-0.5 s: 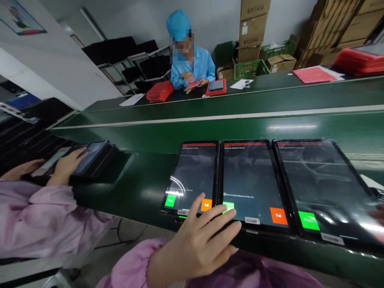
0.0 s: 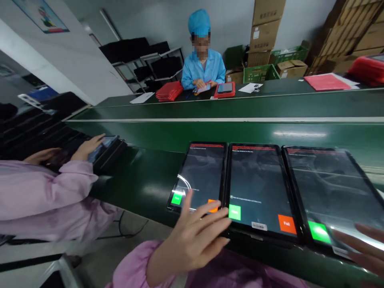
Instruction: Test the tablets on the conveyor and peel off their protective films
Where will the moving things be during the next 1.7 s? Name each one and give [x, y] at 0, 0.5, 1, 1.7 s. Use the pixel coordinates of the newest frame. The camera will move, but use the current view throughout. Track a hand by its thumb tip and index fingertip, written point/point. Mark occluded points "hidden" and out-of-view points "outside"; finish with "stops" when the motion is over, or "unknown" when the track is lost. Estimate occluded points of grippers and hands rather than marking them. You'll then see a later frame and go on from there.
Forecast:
left hand: [217, 230]/[224, 222] [181, 163]/[183, 157] [236, 151]/[232, 150] [190, 151]/[189, 151]

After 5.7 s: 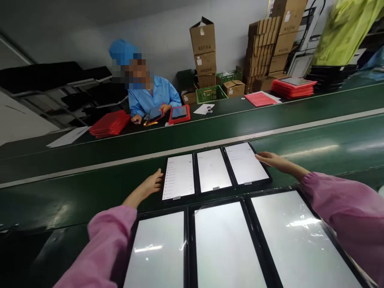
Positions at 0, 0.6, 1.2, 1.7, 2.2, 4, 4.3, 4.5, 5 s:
black tablet: [179, 177] [231, 179] stops
black tablet: [213, 170] [266, 178] stops
black tablet: [245, 163] [290, 167] stops
clear protective film: [303, 240] [300, 249] [297, 245] [295, 241] [266, 162] hidden [302, 251] stops
clear protective film: [227, 246] [227, 246] [227, 246] [227, 246] [227, 246] [229, 260] [232, 256] [217, 196] [193, 188]
left hand: [164, 164]/[167, 171] [251, 236]/[248, 221] outside [259, 217]/[258, 199] [239, 204]/[227, 195] outside [219, 286]/[213, 286] [195, 182]/[186, 175] [153, 193]/[147, 186]
right hand: [254, 152]/[255, 151] [308, 212]/[306, 215] unknown

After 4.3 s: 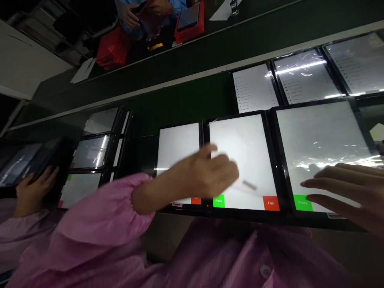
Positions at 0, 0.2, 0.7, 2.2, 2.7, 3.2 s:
clear protective film: [242, 156] [236, 104] [206, 96] hidden hidden [250, 169]
clear protective film: [178, 156] [178, 156] [178, 156] [178, 156] [178, 156] [168, 108]
left hand: [228, 165]/[222, 168] [209, 72]/[198, 72] [156, 71]/[152, 75] [180, 168]/[183, 163] [154, 201]/[155, 206] [115, 88]/[108, 95]

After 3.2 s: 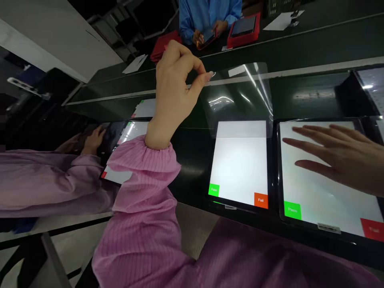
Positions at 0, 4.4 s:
clear protective film: [327, 180] [322, 158]
clear protective film: [239, 100] [207, 157]
left hand: [213, 70]/[199, 76] [200, 116]/[201, 118]
right hand: [309, 161]/[283, 139] [280, 223]/[253, 219]

